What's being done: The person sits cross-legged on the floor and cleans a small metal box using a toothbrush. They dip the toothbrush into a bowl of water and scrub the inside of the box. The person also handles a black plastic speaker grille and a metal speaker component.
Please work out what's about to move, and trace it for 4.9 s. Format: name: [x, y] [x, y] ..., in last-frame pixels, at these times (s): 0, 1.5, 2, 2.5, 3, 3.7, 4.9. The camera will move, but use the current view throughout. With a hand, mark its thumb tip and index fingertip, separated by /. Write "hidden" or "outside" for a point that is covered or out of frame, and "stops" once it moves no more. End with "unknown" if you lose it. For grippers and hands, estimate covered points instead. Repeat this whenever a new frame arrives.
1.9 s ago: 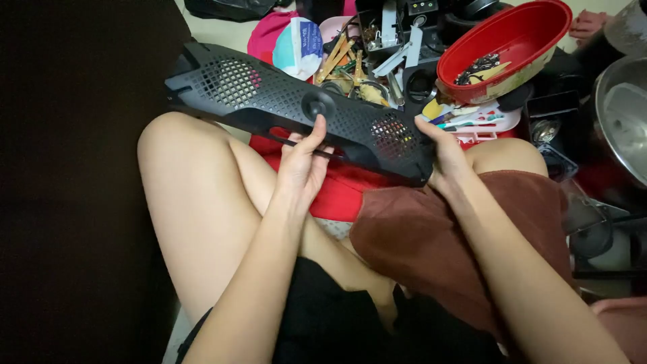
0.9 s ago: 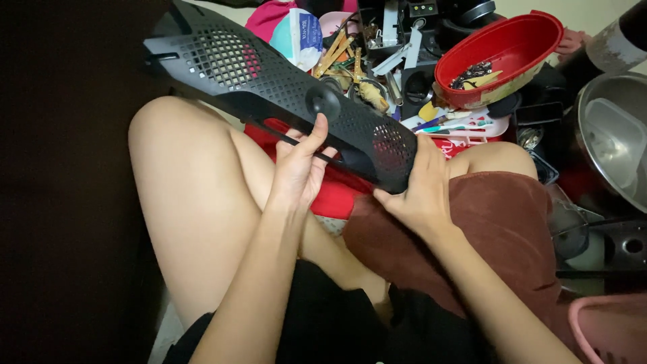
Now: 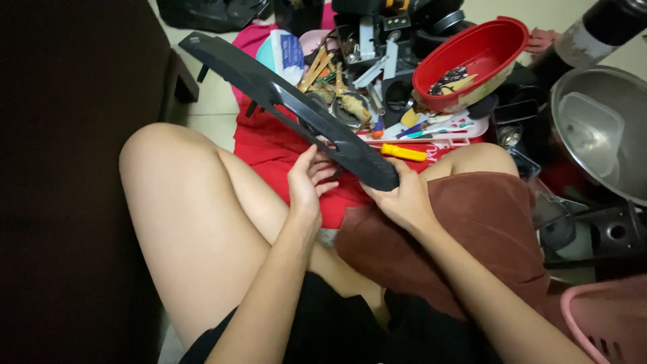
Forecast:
long black plastic speaker panel: [288, 109] outside outside outside outside outside outside
rectangular metal mesh grille: [546, 205] [546, 205] [546, 205] [546, 205] [546, 205] [546, 205] [508, 169]
left hand: [312, 147]/[328, 154] [551, 179]/[534, 180] outside/[633, 204] outside outside [440, 159]/[441, 166] [497, 199]/[478, 168]
right hand: [360, 186]/[379, 159] [572, 204]/[535, 201] [458, 252]/[487, 208] [441, 251]/[485, 191] [433, 242]/[467, 189] [426, 218]/[451, 179] [553, 173]/[541, 154]

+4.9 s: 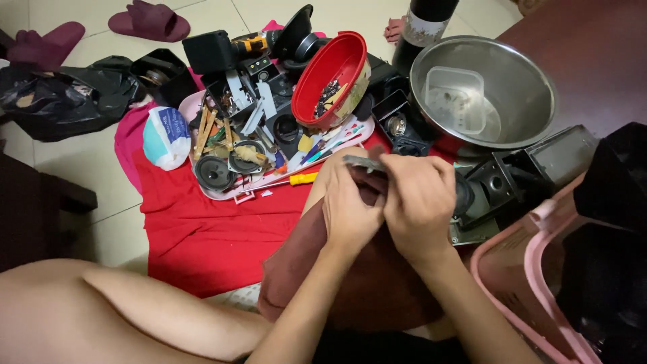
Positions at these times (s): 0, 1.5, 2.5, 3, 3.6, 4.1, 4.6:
rectangular metal mesh grille: [368, 172] [418, 183] [403, 175] [424, 161] hidden hidden [461, 155]
small gray open box: [467, 217] hidden hidden hidden hidden hidden [446, 188]
brown towel: [354, 258] [358, 268] [352, 270] [358, 273] stops
left hand: [384, 194]/[360, 172] [398, 195]/[394, 192] [389, 199]/[393, 200] [435, 206]/[431, 205] [450, 197]/[441, 191] [439, 223]/[436, 216] [471, 237]/[446, 233]
right hand: [394, 166]/[375, 155] [438, 172]/[436, 169] [415, 165]/[399, 166] [440, 149]/[415, 149] [445, 155]/[418, 156] [424, 157]/[400, 157] [468, 152]/[454, 141]

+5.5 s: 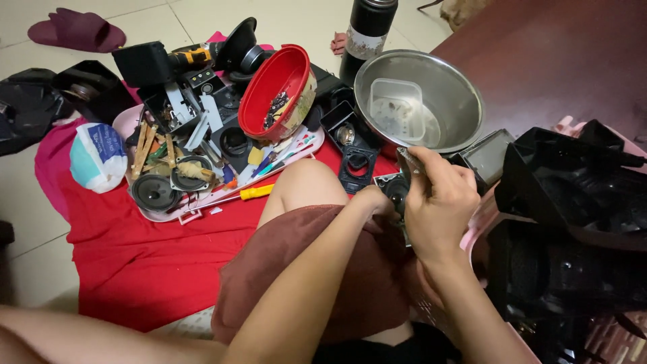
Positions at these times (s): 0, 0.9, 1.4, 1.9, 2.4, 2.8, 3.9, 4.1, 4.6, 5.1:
rectangular metal mesh grille: [408, 164] [397, 151] [282, 233] [231, 231] [271, 237] [279, 242] [250, 245] [237, 243] [227, 245] [239, 255]
small gray open box: [394, 200] [375, 184] [277, 157] [118, 246] [159, 278] [157, 290] [67, 358] stops
round black speaker driver: [397, 189] [379, 169] [281, 131] [158, 197] [182, 240] [185, 247] [168, 251] stops
silver speaker faceplate with holes: hidden hidden [288, 98] [156, 165] [181, 212] [189, 217] [179, 217] stops
left hand: [407, 229]/[385, 214] [375, 184]/[365, 184] [288, 150]/[283, 152] [174, 221]/[179, 214] [202, 256]/[208, 266] [213, 259]/[209, 265] [228, 249]/[236, 245] [203, 231]/[218, 234] [187, 234]/[206, 235] [195, 239]/[217, 244]
right hand: [417, 161]/[407, 154] [411, 157]/[388, 150] [339, 170]/[307, 165] [294, 157]/[302, 143] [298, 180]/[304, 176] [292, 184]/[298, 183] [280, 189]/[283, 184] [274, 204]/[276, 195] [278, 201]/[282, 200] [290, 192]/[293, 199]

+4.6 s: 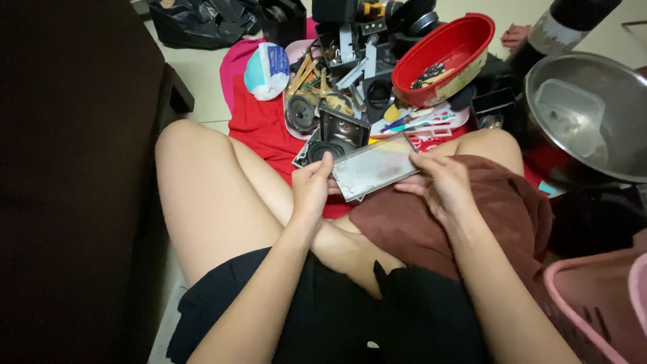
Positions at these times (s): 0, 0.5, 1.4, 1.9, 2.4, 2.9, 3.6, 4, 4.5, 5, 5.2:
rectangular metal mesh grille: [374, 168] [386, 178] [413, 111] [405, 109] [408, 118] stops
small gray open box: [321, 157] [321, 157] [321, 157] [321, 157] [321, 157] [345, 171] [338, 166] stops
round black speaker driver: [323, 154] [323, 154] [323, 154] [323, 154] [323, 154] [329, 160] [340, 163] stops
silver speaker faceplate with holes: [344, 127] [344, 127] [344, 127] [344, 127] [344, 127] [344, 131] [344, 139] [348, 136] [347, 139] [374, 112] [431, 101]
left hand: [328, 153]/[336, 163] [335, 160]/[346, 172] [318, 151]/[342, 164] [322, 158]/[342, 171] [330, 164]/[322, 178] [315, 155]/[304, 163] [330, 157]/[320, 172] [336, 160]/[325, 173] [337, 162]/[324, 174] [334, 155]/[320, 173] [332, 154]/[319, 174]
right hand: [415, 154]/[415, 158] [435, 149]/[431, 158] [438, 124]/[442, 125] [439, 103]/[444, 111] [423, 99]/[418, 96] [362, 152]/[365, 138] [364, 151]/[369, 144] [361, 149]/[361, 142] [361, 152]/[360, 147] [395, 123]/[396, 131] [450, 115]/[445, 129]

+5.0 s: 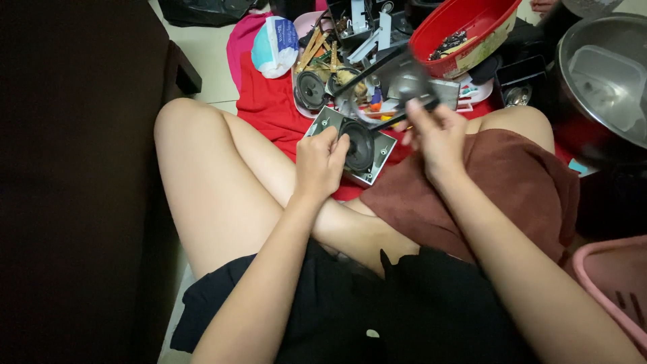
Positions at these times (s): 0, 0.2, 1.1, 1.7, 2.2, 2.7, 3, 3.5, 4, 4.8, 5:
round black speaker driver: [355, 145] [353, 146] [354, 148] [352, 145] [353, 146] [345, 129] [356, 135] [369, 131] [441, 74] [418, 85] [418, 85]
silver speaker faceplate with holes: [389, 89] [452, 76] [430, 98] [431, 92] [433, 91] [424, 90] stops
left hand: [347, 137]/[333, 157] [345, 136]/[332, 158] [346, 139]/[332, 159] [343, 136]/[329, 157] [344, 137]/[330, 158] [330, 123]/[324, 149] [341, 128]/[330, 155] [349, 130]/[341, 151] [365, 144]/[347, 155] [377, 187]/[364, 167] [376, 186]/[363, 169]
right hand: [413, 102]/[413, 111] [474, 92]/[468, 107] [463, 98]/[457, 109] [461, 93]/[455, 100] [463, 92]/[454, 97] [400, 100]/[398, 115] [377, 123]/[374, 134] [381, 125]/[382, 136] [451, 77]/[456, 88] [444, 84]/[445, 92] [441, 86]/[443, 92]

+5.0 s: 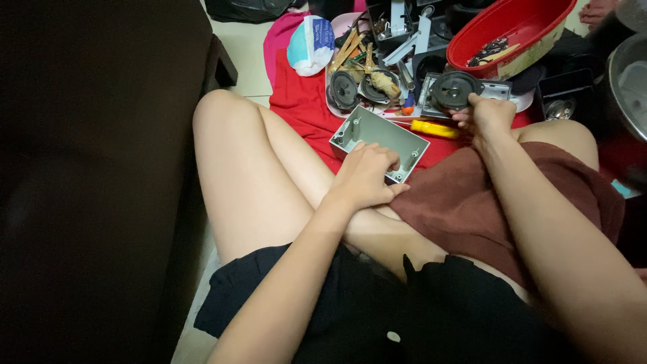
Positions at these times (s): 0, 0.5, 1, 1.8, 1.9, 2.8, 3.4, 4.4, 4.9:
teal and white toothbrush: hidden hidden hidden hidden hidden hidden hidden [504, 103] [559, 84]
left hand: [404, 189]/[392, 171] [405, 159]/[406, 144] [398, 149]/[389, 143] [380, 134]/[377, 139] [381, 134]/[378, 139] [391, 132]/[387, 149] stops
right hand: [477, 94]/[478, 101] [461, 112]/[478, 99] [431, 150]/[442, 160] [520, 100]/[519, 93] [516, 98]/[515, 95] [484, 109]/[487, 110] [508, 99]/[514, 95] [528, 96]/[525, 93] [610, 101]/[637, 88]

